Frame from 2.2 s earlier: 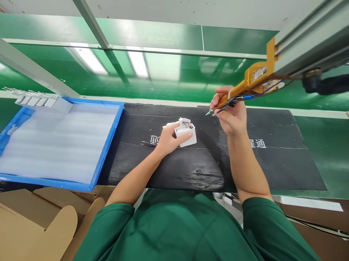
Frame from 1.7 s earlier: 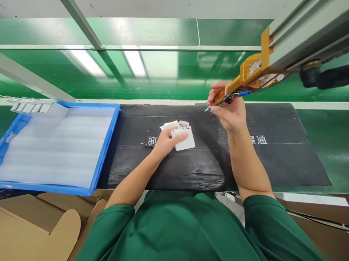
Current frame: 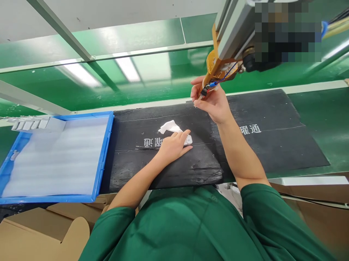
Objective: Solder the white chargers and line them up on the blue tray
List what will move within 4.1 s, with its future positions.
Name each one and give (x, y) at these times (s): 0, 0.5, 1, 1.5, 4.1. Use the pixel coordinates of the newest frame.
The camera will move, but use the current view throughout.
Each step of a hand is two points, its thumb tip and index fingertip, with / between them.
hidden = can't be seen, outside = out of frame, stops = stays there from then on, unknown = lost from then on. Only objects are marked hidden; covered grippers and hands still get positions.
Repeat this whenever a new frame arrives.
orange suspended soldering tool: (216, 68) (217, 70) (220, 66) (221, 67) (233, 66)
white charger: (186, 139) (186, 139) (168, 130) (153, 123) (117, 115)
left hand: (191, 146)/(189, 133) (193, 146)/(190, 132) (163, 115)/(172, 123) (158, 123)/(150, 118) (171, 159)/(185, 138)
right hand: (191, 104)/(193, 86) (193, 105)/(192, 85) (198, 103)/(197, 83) (198, 100)/(198, 83) (218, 88)/(214, 70)

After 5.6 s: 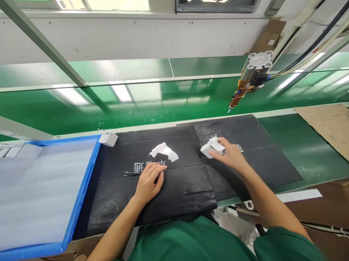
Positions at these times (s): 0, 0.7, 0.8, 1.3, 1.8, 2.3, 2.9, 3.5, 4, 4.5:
orange suspended soldering tool: (244, 86) (244, 86) (244, 86) (244, 86) (244, 86) (221, 97) (177, 148) (181, 149) (188, 164) (178, 158)
white charger: (212, 148) (173, 164) (174, 164) (175, 158) (163, 160) (161, 155) (159, 153) (158, 153) (164, 156) (161, 153)
left hand: (162, 172)/(167, 169) (172, 164)/(171, 152) (170, 160)/(171, 151) (178, 170)/(179, 153) (168, 163)/(169, 152) (167, 159)/(166, 149) (165, 156)/(163, 146) (166, 157)/(163, 147) (173, 161)/(168, 148) (167, 157)/(165, 148)
right hand: (211, 151)/(212, 144) (176, 175)/(176, 162) (177, 174)/(176, 160) (178, 168)/(174, 151) (250, 103)/(262, 88) (205, 117)/(208, 104) (161, 168)/(163, 141) (163, 173)/(166, 142) (163, 183)/(158, 148) (166, 175)/(161, 145)

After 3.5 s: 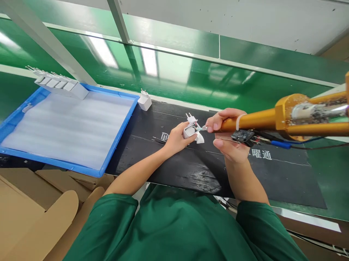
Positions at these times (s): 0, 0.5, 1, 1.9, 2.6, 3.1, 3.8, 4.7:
orange suspended soldering tool: (285, 118) (294, 136) (288, 126) (286, 89) (289, 88) (289, 90) (294, 90) (301, 86)
white charger: (190, 129) (195, 134) (191, 130) (191, 136) (194, 137) (197, 141) (197, 148) (181, 127)
left hand: (196, 135)/(195, 126) (204, 141)/(201, 128) (196, 136)/(196, 127) (198, 137)/(194, 133) (199, 147)/(196, 141) (204, 149)/(202, 142) (203, 153)/(203, 145) (188, 132)/(182, 125)
right hand: (213, 144)/(223, 116) (209, 153)/(208, 120) (222, 146)/(221, 116) (236, 119)/(242, 96) (235, 118)/(241, 97) (236, 116)/(240, 97) (234, 117)/(240, 98) (238, 113)/(242, 97)

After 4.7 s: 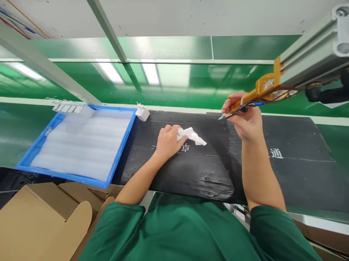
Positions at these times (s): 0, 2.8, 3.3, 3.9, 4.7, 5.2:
orange suspended soldering tool: (263, 89) (312, 92) (317, 80) stops
white charger: (178, 133) hidden (143, 113) (142, 112) (145, 115) (145, 115)
white charger: hidden hidden (261, 94) (288, 110) (212, 149) (201, 142)
right hand: (225, 116)/(227, 99) (262, 111)/(266, 99) (275, 95)/(277, 94) (282, 108)/(287, 107) (212, 161)/(211, 144) (203, 150)/(204, 139)

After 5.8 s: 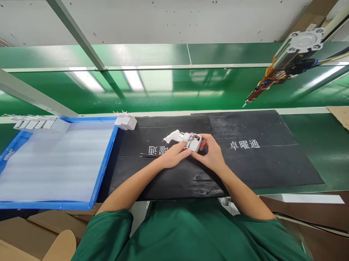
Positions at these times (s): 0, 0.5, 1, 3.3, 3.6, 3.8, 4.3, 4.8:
orange suspended soldering tool: (270, 77) (270, 77) (271, 77) hidden (221, 110) (224, 96) (230, 89) (228, 91)
white charger: (194, 143) (183, 142) (182, 144) (182, 135) (173, 131) (173, 134) (181, 142) (184, 144)
left hand: (192, 151)/(196, 146) (188, 145)/(188, 135) (185, 144)/(189, 136) (188, 141)/(185, 129) (178, 133)/(176, 127) (175, 132)/(176, 129) (186, 148)/(187, 141) (185, 146)/(191, 140)
right hand: (190, 151)/(196, 138) (228, 131)/(236, 121) (243, 98)/(250, 90) unknown

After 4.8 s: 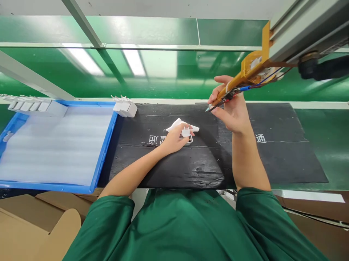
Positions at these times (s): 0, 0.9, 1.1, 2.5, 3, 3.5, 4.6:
orange suspended soldering tool: (248, 73) (242, 75) (241, 75) (247, 76) (250, 75) stops
white charger: (121, 108) (121, 108) (121, 108) (127, 105) (112, 102) (86, 97) (81, 106)
white charger: (130, 109) (130, 109) (130, 109) (135, 105) (124, 102) (96, 97) (90, 107)
white charger: (187, 135) (192, 139) (193, 140) (142, 107) (137, 103) (106, 98) (99, 108)
left hand: (187, 137)/(193, 131) (197, 143)/(199, 137) (199, 143)/(198, 136) (148, 109)/(124, 92) (95, 89)/(125, 89) (91, 93)/(91, 91) (108, 111)/(70, 104)
right hand: (207, 115)/(215, 87) (209, 110)/(211, 91) (210, 109)/(211, 92) (212, 106)/(215, 85) (212, 106)/(218, 84) stops

